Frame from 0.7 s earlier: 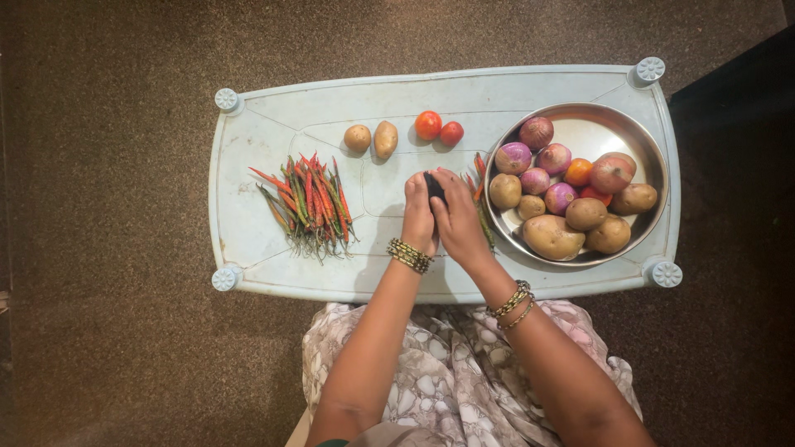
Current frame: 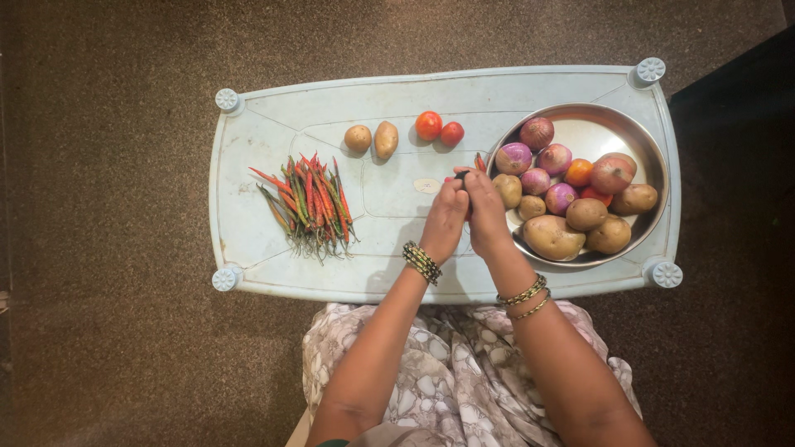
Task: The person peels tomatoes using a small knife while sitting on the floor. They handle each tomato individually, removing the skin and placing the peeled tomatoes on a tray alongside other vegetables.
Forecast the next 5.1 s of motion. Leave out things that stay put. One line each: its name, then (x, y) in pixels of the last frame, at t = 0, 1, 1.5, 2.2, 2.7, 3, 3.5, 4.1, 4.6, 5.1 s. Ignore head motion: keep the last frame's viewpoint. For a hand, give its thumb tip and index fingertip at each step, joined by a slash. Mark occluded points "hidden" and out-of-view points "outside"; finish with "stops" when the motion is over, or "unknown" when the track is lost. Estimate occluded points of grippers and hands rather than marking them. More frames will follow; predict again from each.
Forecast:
orange-red tomato: hidden (435, 183) (464, 206) (433, 180) (464, 204) (444, 187) (443, 182) (455, 195) (443, 182) (457, 200)
small black cloth: (462, 181) (446, 184) (468, 183) (444, 184) (469, 189) (454, 198) (448, 198) (466, 186) (451, 193) (465, 185)
left hand: (462, 194)/(464, 186) (420, 178)/(435, 173) (465, 200)/(469, 191) (422, 180)/(438, 173) (454, 193)/(465, 185) (427, 182)/(442, 177) (430, 180)/(438, 173) (457, 190)/(455, 185) (434, 184)/(447, 179) (454, 190)/(461, 183)
right hand: (472, 177)/(457, 172) (442, 193)/(450, 166) (480, 176)/(454, 179) (440, 197)/(446, 168) (476, 175)/(457, 172) (468, 177)/(451, 173) (459, 186)/(450, 171) (479, 174)/(458, 175) (457, 185)/(453, 166) (478, 172)/(460, 174)

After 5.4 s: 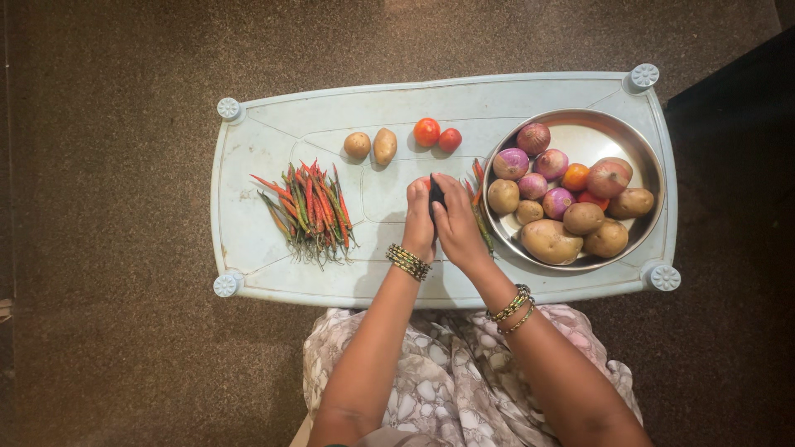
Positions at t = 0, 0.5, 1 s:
orange-red tomato: (426, 185) (467, 215) (418, 186)
small black cloth: (436, 194) (465, 192) (429, 193)
left hand: (416, 184)/(433, 180) (460, 202)/(467, 191) (403, 182)/(418, 178)
right hand: (437, 206)/(436, 177) (470, 181)/(452, 179) (427, 207)/(438, 174)

